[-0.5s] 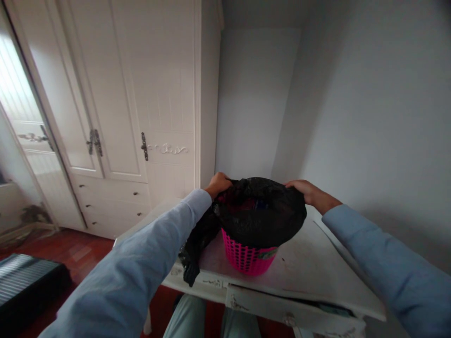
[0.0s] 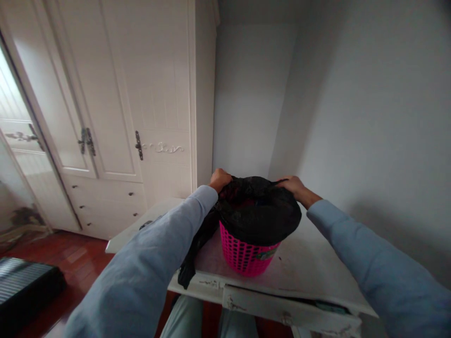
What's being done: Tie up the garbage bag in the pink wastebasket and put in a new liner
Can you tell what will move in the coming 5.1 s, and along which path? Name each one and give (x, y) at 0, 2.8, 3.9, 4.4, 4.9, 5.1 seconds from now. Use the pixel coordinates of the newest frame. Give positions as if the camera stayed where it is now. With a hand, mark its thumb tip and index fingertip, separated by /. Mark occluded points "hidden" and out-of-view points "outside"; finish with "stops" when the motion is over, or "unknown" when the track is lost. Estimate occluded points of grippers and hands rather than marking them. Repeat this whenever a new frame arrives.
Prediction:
filled black garbage bag: (256, 208) (262, 197) (260, 190) (260, 191) (257, 200) (259, 198)
right hand: (275, 188)/(275, 186) (322, 203)/(323, 205) (311, 171)/(306, 173) (313, 167)/(301, 170) (271, 181)/(268, 181) (281, 162)/(279, 164)

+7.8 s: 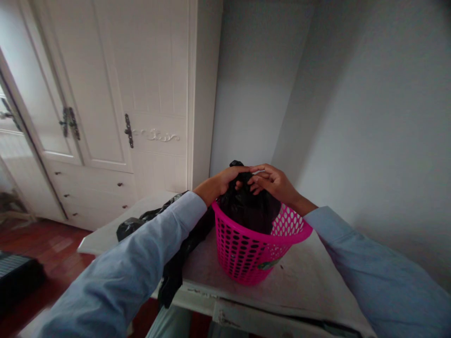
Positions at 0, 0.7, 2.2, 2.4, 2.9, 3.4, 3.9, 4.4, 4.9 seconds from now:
filled black garbage bag: (250, 205) (252, 205) (253, 201) (253, 203) (252, 193) (250, 191) (253, 200) (252, 206) (252, 205)
left hand: (255, 167)/(247, 177) (263, 181)/(260, 171) (260, 166)/(262, 164) (260, 169)/(262, 160) (240, 148)/(245, 159) (211, 151)/(218, 155) (233, 139)/(239, 156) (258, 160)/(260, 165) (228, 156)/(234, 158)
right hand: (251, 179)/(249, 174) (250, 180)/(255, 176) (263, 165)/(256, 163) (260, 172)/(258, 161) (274, 165)/(274, 163) (283, 171)/(284, 168) (280, 163)/(281, 161) (249, 182)/(248, 157) (251, 179)/(249, 179)

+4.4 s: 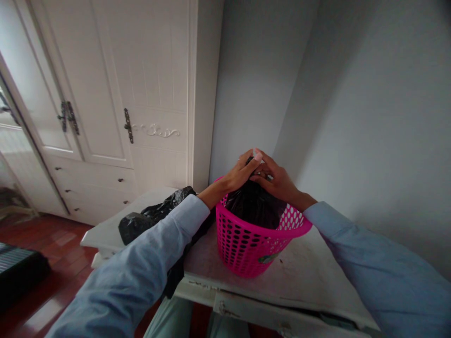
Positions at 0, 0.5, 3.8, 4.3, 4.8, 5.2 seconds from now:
filled black garbage bag: (254, 202) (253, 200) (324, 237) (335, 255) (339, 258) (329, 264)
left hand: (260, 155)/(262, 160) (231, 151)/(235, 154) (212, 233)/(213, 226) (216, 250)/(220, 250) (218, 252)/(221, 254) (219, 253)/(222, 254)
right hand: (251, 178)/(250, 153) (253, 175)/(250, 174) (345, 202)/(339, 195) (345, 264)/(331, 265) (327, 227)/(314, 226) (272, 174)/(260, 176)

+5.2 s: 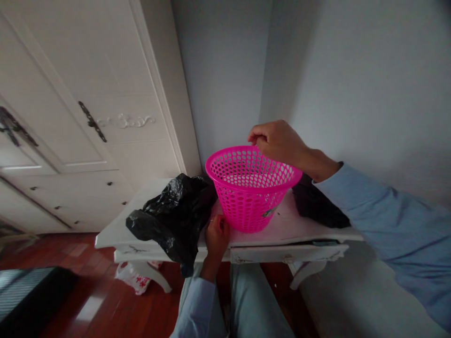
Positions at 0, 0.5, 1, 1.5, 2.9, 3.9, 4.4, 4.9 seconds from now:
empty black bin liner: (175, 218) (175, 218) (175, 218) (173, 216) (82, 162) (317, 111) (255, 147) (245, 169)
left hand: (225, 222)/(227, 221) (224, 225)/(227, 222) (205, 242)/(213, 238) (162, 247)/(143, 237) (133, 232)/outside (219, 130)/(213, 131) (195, 144)/(192, 144) (197, 187)/(192, 192)
right hand: (258, 138)/(247, 144) (246, 150)/(242, 146) (268, 145)/(268, 139) (253, 164)/(246, 168) outside (417, 84)/(432, 73) (316, 140)/(326, 139) (296, 177)/(304, 176)

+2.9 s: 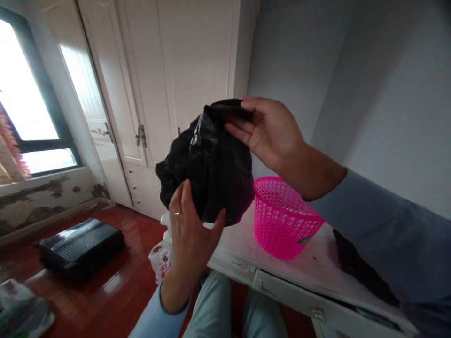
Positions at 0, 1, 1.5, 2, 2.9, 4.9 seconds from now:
empty black bin liner: (208, 167) (365, 166) (300, 182) (286, 198) (286, 214) (285, 231)
left hand: (220, 210)/(190, 180) (281, 166)/(274, 165) (252, 169)/(251, 168) (244, 200)/(239, 203) (235, 200)/(233, 198) (264, 245)/(250, 224)
right hand: (243, 106)/(237, 98) outside (368, 190)/(380, 191) (341, 221)/(350, 223) (356, 223)/(348, 215) (322, 241)/(312, 234)

